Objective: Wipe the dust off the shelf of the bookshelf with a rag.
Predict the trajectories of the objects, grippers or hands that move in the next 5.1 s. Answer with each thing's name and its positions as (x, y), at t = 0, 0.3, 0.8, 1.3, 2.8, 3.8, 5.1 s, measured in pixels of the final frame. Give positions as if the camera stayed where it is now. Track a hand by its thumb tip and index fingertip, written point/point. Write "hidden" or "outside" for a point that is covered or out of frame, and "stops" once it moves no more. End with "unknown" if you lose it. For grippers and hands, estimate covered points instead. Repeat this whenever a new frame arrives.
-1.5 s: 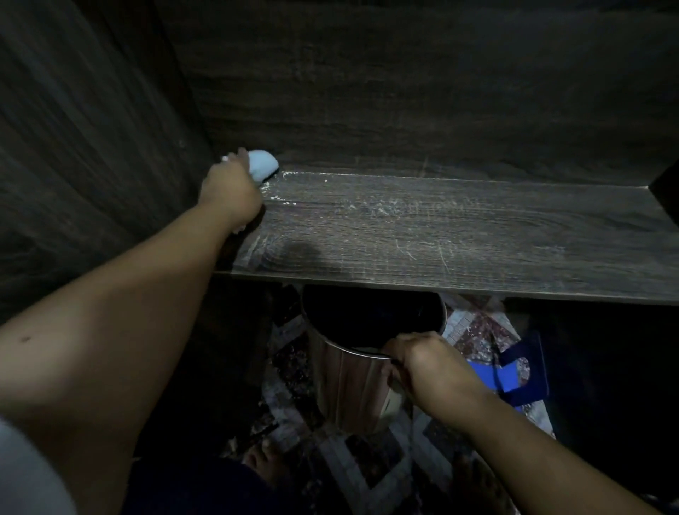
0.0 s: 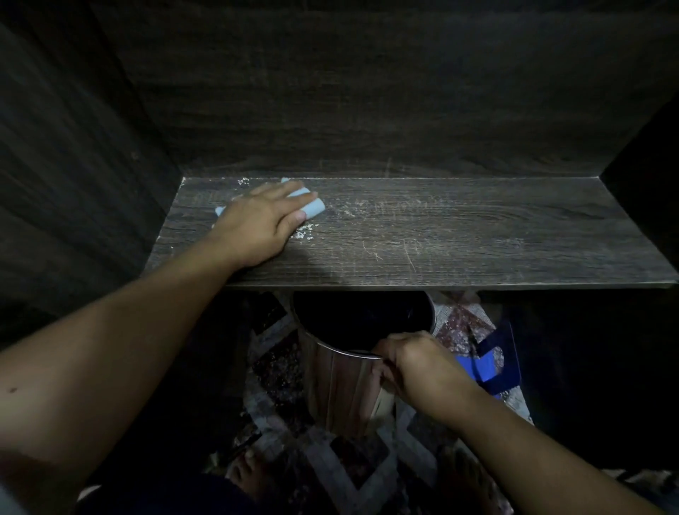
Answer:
light blue rag: (284, 204) (318, 230) (365, 295) (327, 226) (339, 284) (190, 196) (199, 180)
wood-patterned waste bin: (359, 350) (363, 355) (362, 381) (362, 371) (352, 378) (349, 361) (343, 358)
left hand: (304, 213)/(314, 194) (327, 237)/(341, 223) (358, 291)/(378, 273) (338, 237)/(348, 216) (348, 286)/(359, 260) (205, 178)/(192, 182) (197, 180)/(177, 166)
right hand: (377, 367)/(378, 366) (384, 370)/(386, 372) (394, 409)/(396, 410) (394, 401)/(390, 400) (389, 419)/(381, 411) (378, 384)/(375, 387) (368, 381)/(371, 383)

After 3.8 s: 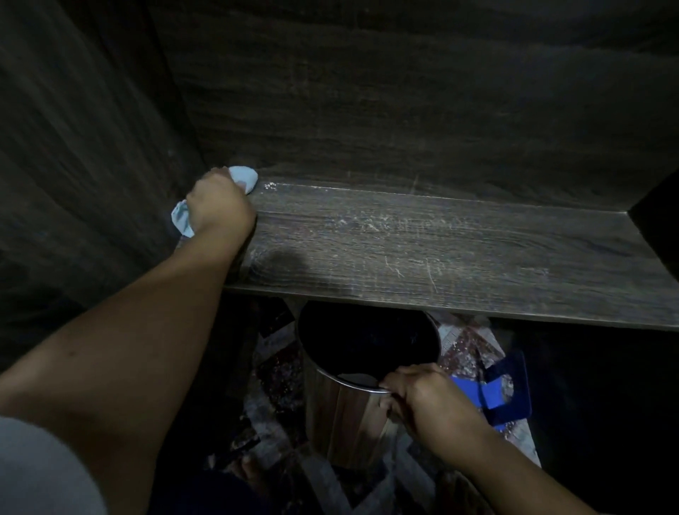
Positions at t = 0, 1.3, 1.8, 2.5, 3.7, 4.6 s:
light blue rag: (217, 196) (227, 181) (264, 169) (343, 200) (369, 221) (378, 289)
wood-patterned waste bin: (361, 377) (355, 373) (349, 377) (359, 375) (382, 380) (390, 398)
left hand: (235, 181)/(220, 183) (226, 182)/(208, 166) (255, 169)/(257, 133) (346, 194)/(356, 179) (377, 227)/(387, 210) (386, 305)/(393, 272)
right hand: (389, 404)/(386, 406) (379, 400)/(382, 402) (370, 405)/(370, 401) (385, 406)/(379, 400) (405, 409)/(403, 406) (416, 426)/(422, 425)

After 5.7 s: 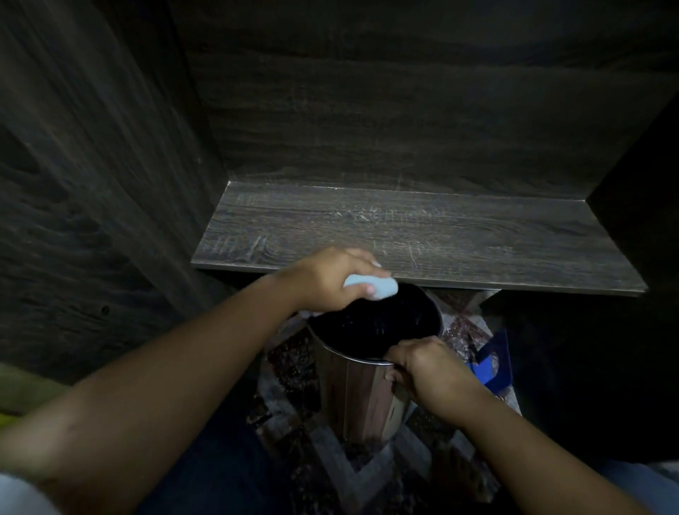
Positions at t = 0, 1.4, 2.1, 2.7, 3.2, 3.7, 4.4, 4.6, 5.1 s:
light blue rag: (363, 286) (341, 186) (355, 208) (358, 179) (361, 277) (361, 300) (357, 277) (339, 248) (230, 172)
wood-patterned waste bin: (369, 357) (377, 337) (380, 343) (380, 344) (381, 350) (376, 354) (376, 355) (373, 353) (352, 338)
left hand: (375, 287)/(388, 271) (349, 196)/(348, 178) (358, 209)/(360, 193) (352, 193)/(355, 168) (357, 280)/(370, 262) (359, 302)/(367, 283) (352, 282)/(358, 259) (334, 261)/(333, 237) (238, 180)/(223, 155)
right hand: (391, 372)/(397, 375) (408, 368)/(402, 361) (408, 363)/(401, 361) (404, 359)/(406, 363) (405, 375)/(407, 368) (403, 380)/(404, 372) (403, 379)/(402, 374) (398, 373)/(399, 371) (375, 358)/(377, 359)

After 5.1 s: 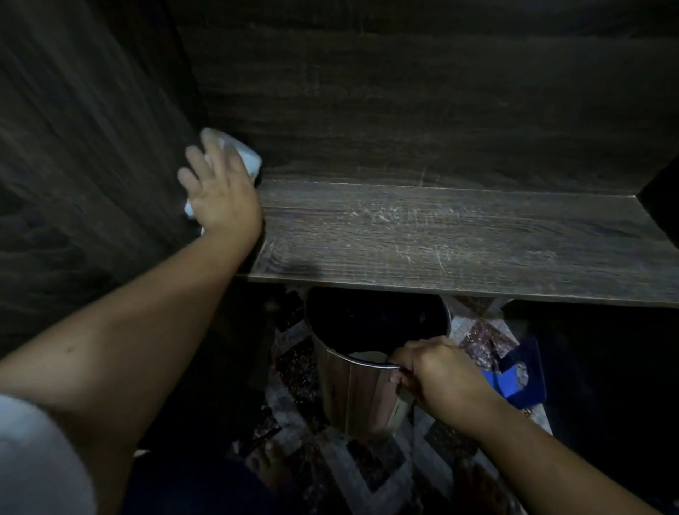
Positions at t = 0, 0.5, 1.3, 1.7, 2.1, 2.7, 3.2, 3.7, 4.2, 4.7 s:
light blue rag: (231, 168) (231, 197) (237, 197) (279, 178) (234, 193) (227, 194) (238, 179) (251, 149) (316, 179) (350, 208)
wood-patterned waste bin: (371, 357) (376, 362) (386, 358) (386, 360) (386, 358) (388, 359) (384, 358) (385, 358) (392, 361) (394, 364)
left hand: (240, 177)/(224, 148) (269, 186)/(229, 163) (258, 189)/(242, 174) (266, 184)/(257, 180) (241, 185)/(226, 171) (241, 181)/(226, 163) (248, 166)/(243, 136) (266, 143)/(273, 131) (321, 181)/(322, 167) (350, 217)/(360, 206)
right hand: (398, 380)/(401, 382) (404, 386)/(401, 381) (414, 380)/(415, 374) (413, 381)/(416, 376) (410, 380)/(414, 375) (410, 381)/(415, 375) (408, 378)/(412, 372) (409, 376)/(415, 373) (417, 385)/(418, 375) (420, 390)/(424, 388)

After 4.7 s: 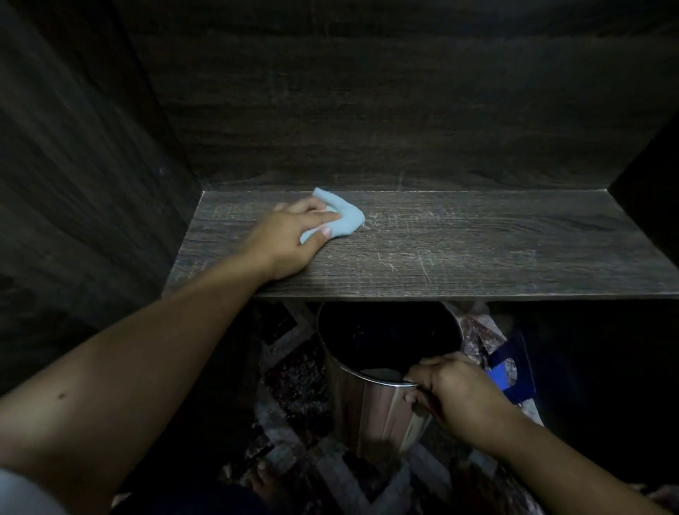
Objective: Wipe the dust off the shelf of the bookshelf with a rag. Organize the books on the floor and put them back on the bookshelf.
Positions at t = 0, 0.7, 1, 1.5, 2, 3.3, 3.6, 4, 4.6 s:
light blue rag: (329, 218) (338, 255) (353, 260) (345, 265) (375, 297) hidden hidden hidden hidden
wood-patterned waste bin: (384, 374) (381, 371) (387, 362) (397, 360) stops
left hand: (329, 228)/(339, 215) (342, 271)/(340, 234) (355, 280)/(350, 245) (336, 299)/(317, 251) (342, 325)/(355, 282) unknown
right hand: (411, 400)/(415, 398) (412, 420)/(407, 415) (424, 453)/(414, 440) (411, 332)/(417, 319) (405, 305)/(378, 271) unknown

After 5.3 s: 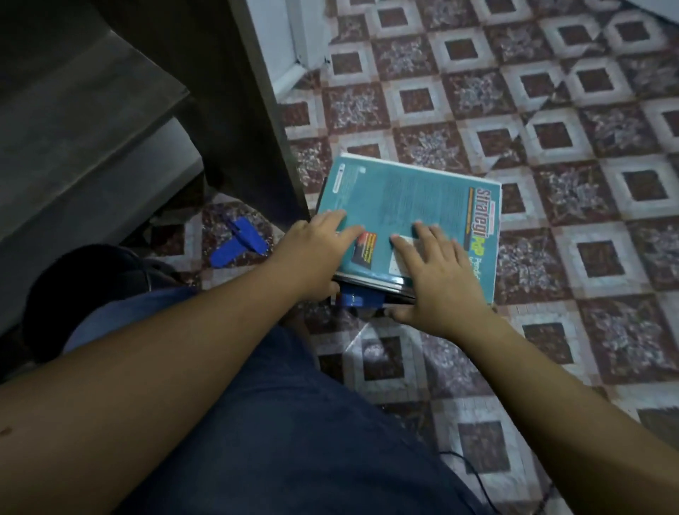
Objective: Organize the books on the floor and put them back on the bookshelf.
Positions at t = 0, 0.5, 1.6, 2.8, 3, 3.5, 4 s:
book stack with teal cover: (412, 225) (409, 228) (419, 216) outside outside outside outside
book stack with mint green cover: hidden hidden (360, 232) (360, 232) (360, 232) (360, 232) (398, 221)
left hand: (340, 284)/(360, 220) (339, 270)/(377, 222) (320, 214)/(330, 195) outside outside (65, 262)/(9, 211) (339, 262)/(344, 217)
right hand: (388, 311)/(399, 236) (424, 299)/(405, 237) (409, 230)/(395, 198) outside outside (133, 259)/(106, 215) (391, 296)/(391, 216)

